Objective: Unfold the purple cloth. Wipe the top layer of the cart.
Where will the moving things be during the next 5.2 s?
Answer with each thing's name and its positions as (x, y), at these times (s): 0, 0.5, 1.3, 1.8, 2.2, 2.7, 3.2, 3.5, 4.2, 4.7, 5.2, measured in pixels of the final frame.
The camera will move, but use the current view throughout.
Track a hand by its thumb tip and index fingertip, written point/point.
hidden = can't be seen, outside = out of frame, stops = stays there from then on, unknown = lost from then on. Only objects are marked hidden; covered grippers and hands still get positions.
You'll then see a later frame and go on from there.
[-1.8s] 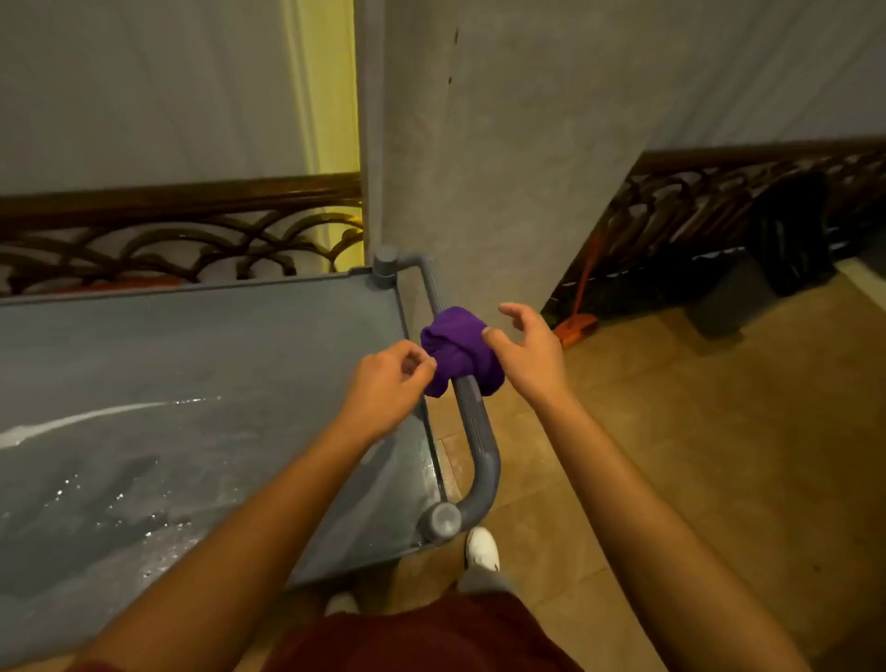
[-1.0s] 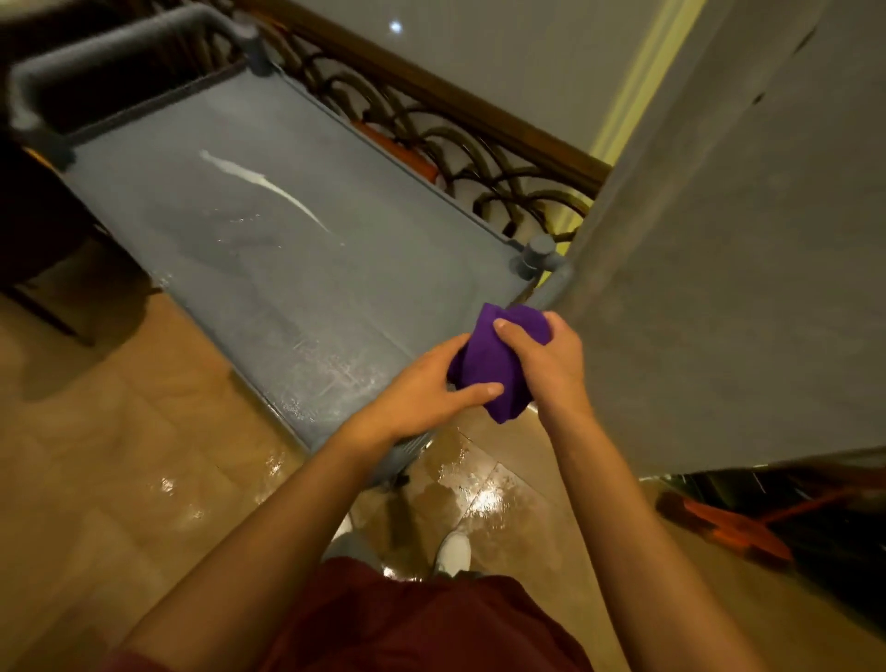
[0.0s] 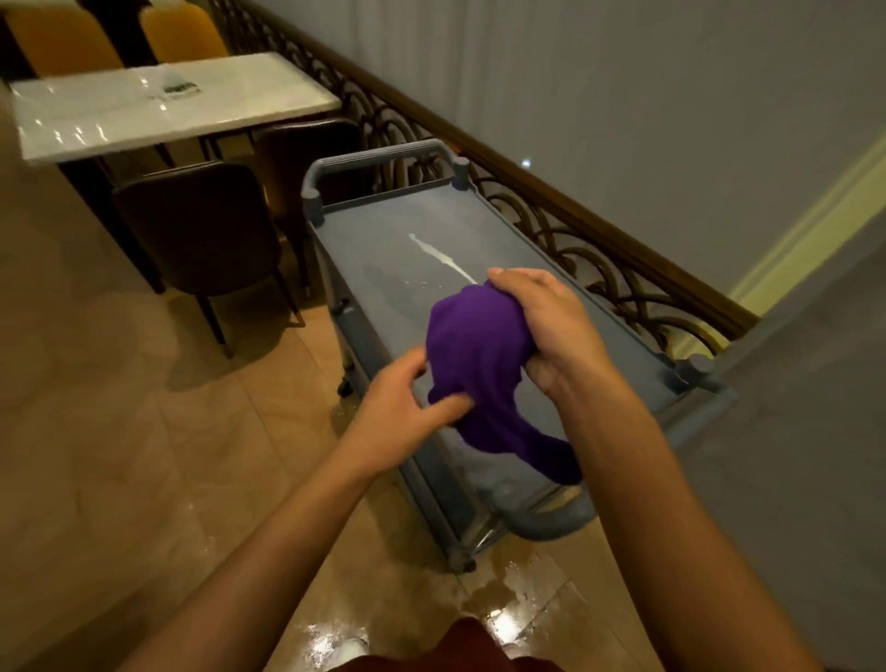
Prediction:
purple cloth: (480, 363) (347, 347) (400, 232) (408, 227) (402, 250) (515, 323) (508, 316) (459, 256) (416, 218) (381, 207) (366, 222)
left hand: (475, 394)/(467, 339) (327, 324)/(330, 290) (393, 197)/(399, 206) (425, 207)/(425, 214) (407, 222)/(402, 239) (366, 249)/(379, 222) (352, 247)/(364, 220) (350, 246)/(363, 220) (345, 250)/(359, 221) (333, 244)/(345, 222) (326, 252)/(341, 234)
right hand: (484, 273)/(493, 273) (407, 253)/(438, 244) (404, 187)/(404, 207) (415, 202)/(420, 224) (411, 243)/(425, 259) (501, 314)/(536, 321) (492, 302)/(517, 308) (445, 258)/(464, 249) (411, 227)/(426, 212) (373, 216)/(378, 201) (357, 237)/(360, 221)

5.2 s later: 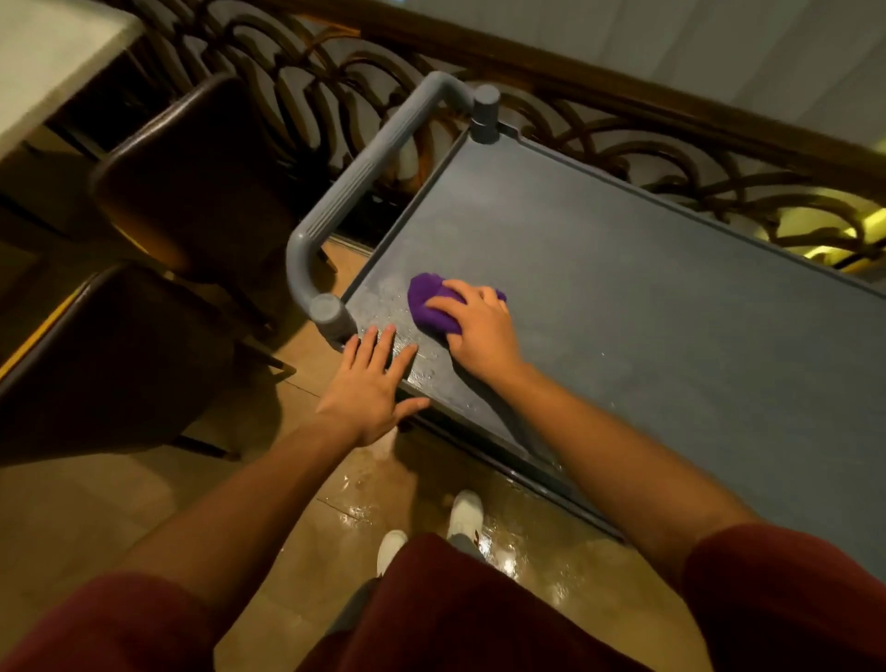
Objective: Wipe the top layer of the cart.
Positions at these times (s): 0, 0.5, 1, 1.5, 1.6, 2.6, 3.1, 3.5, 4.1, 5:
purple cloth: (446, 303) (462, 349) (725, 461) (604, 343) (731, 376) (829, 385) (859, 460) (749, 329) (763, 512) (649, 432)
left hand: (427, 395)/(411, 338) (419, 414)/(402, 334) (450, 392)/(403, 331) (529, 425)/(467, 352) (531, 420)/(468, 350) (538, 419)/(465, 351) (606, 438)/(569, 358) (582, 453)/(559, 359) (601, 461)/(565, 361) (527, 429)/(507, 342)
right hand: (443, 333)/(429, 303) (444, 369)/(465, 321) (710, 492)/(708, 446) (603, 365)/(589, 333) (722, 403)/(720, 364) (819, 407)/(828, 382) (832, 458)/(836, 417) (750, 302)/(759, 285) (789, 512)/(807, 522) (624, 437)/(666, 422)

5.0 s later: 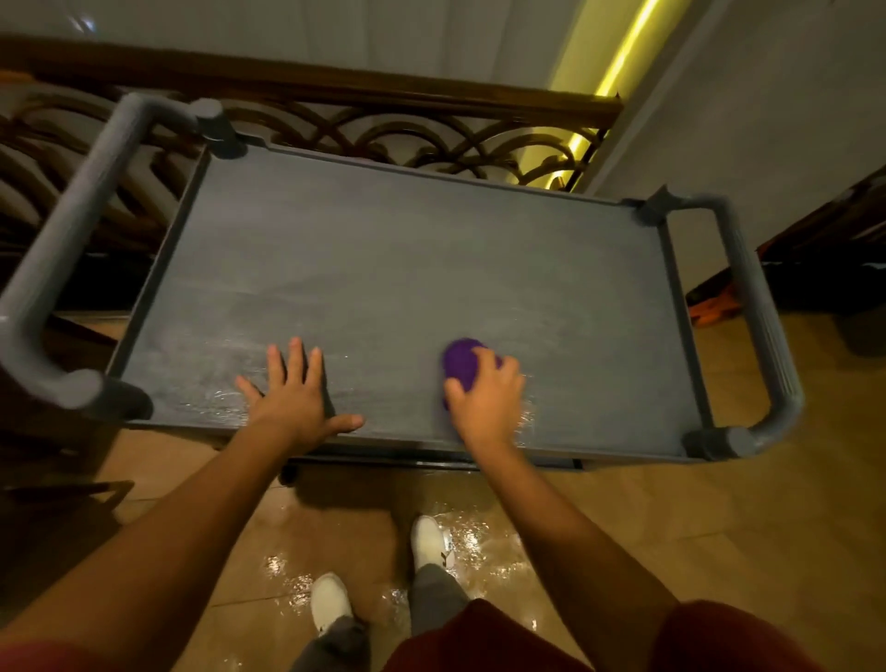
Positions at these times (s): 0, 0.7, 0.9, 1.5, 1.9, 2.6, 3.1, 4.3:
purple cloth: (468, 369) (614, 366) (519, 389) (603, 211) (484, 231) (402, 279) (343, 378) (627, 403)
left hand: (364, 417)/(316, 346) (467, 384)/(441, 307) (488, 353)/(470, 297) (490, 371)/(475, 286) (373, 399)/(325, 336) (291, 429)/(240, 372) (289, 468)/(239, 370) (407, 447)/(364, 412)
right hand: (449, 382)/(477, 354) (615, 370)/(639, 349) (507, 420)/(518, 369) (582, 221)/(611, 200) (488, 239)/(489, 213) (410, 305)/(422, 272) (359, 408)/(361, 364) (635, 408)/(644, 376)

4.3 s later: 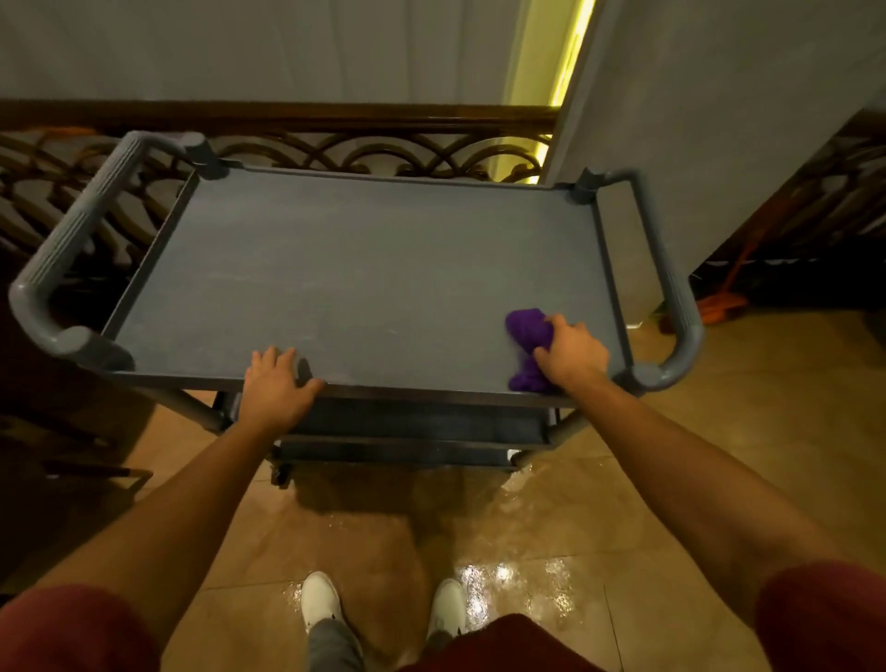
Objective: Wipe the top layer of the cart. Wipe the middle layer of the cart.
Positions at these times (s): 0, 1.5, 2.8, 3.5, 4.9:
purple cloth: (533, 346) (514, 488) (460, 479) (387, 520) (391, 426)
left hand: (323, 378)/(292, 353) (458, 430)/(465, 422) (440, 466)/(443, 440) (366, 493)/(370, 442) (386, 416)/(392, 406)
right hand: (537, 348)/(549, 323) (578, 479)/(544, 435) (502, 431)/(501, 395) (404, 492)/(401, 450) (396, 417)/(392, 411)

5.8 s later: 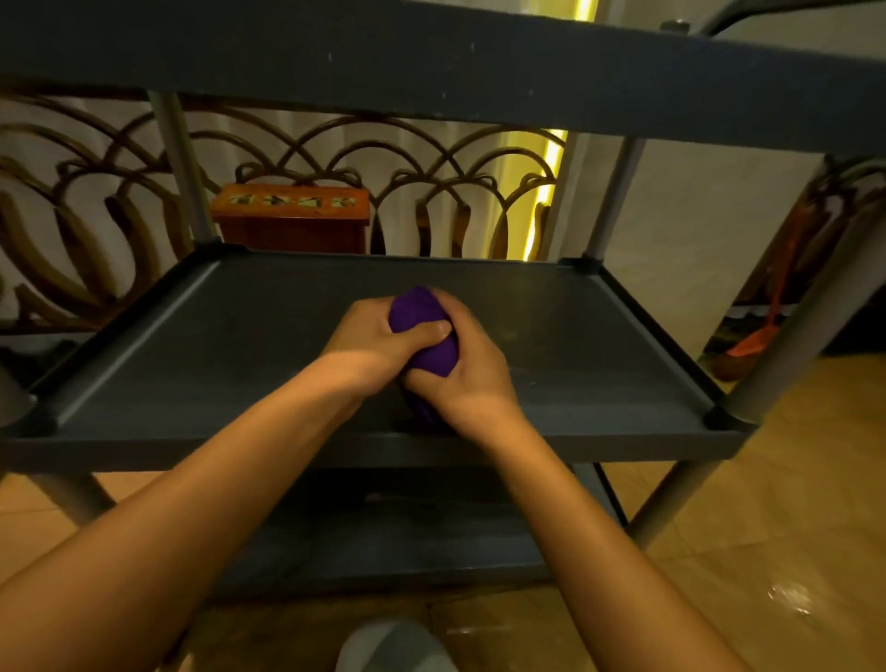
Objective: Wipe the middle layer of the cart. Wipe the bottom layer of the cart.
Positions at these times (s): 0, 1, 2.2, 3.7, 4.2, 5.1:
purple cloth: (425, 344) (478, 347) (238, 344) (323, 396) (565, 380) (454, 583)
left hand: (441, 326)/(434, 321) (229, 402)/(191, 367) (148, 410)/(122, 383) (242, 393)/(235, 389) (246, 386)/(230, 385) (453, 555)/(452, 532)
right hand: (399, 376)/(428, 290) (484, 346)/(475, 328) (239, 328)/(220, 324) (321, 405)/(330, 374) (550, 357)/(568, 344) (463, 565)/(473, 509)

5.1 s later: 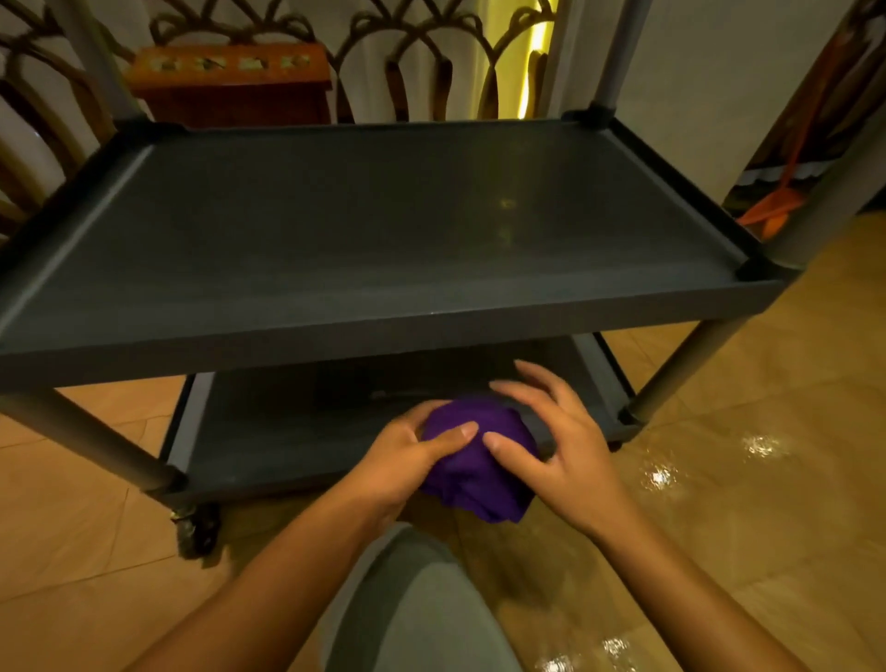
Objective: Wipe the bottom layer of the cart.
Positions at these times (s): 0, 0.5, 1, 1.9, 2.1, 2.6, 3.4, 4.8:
purple cloth: (478, 457) (448, 426) (456, 404) (547, 374) (443, 384) (468, 362) (287, 389) (573, 395)
left hand: (473, 432)/(470, 411) (448, 413)/(426, 394) (439, 436)/(442, 405) (320, 457)/(294, 427) (329, 452)/(297, 425) (267, 472)/(231, 443) (265, 473)/(227, 439) (363, 464)/(320, 428)
right hand: (487, 439)/(492, 385) (484, 411)/(486, 423) (448, 396)/(456, 385) (547, 373)/(557, 351) (440, 386)/(435, 367) (466, 364)/(472, 351) (285, 379)/(287, 365) (585, 394)/(597, 386)

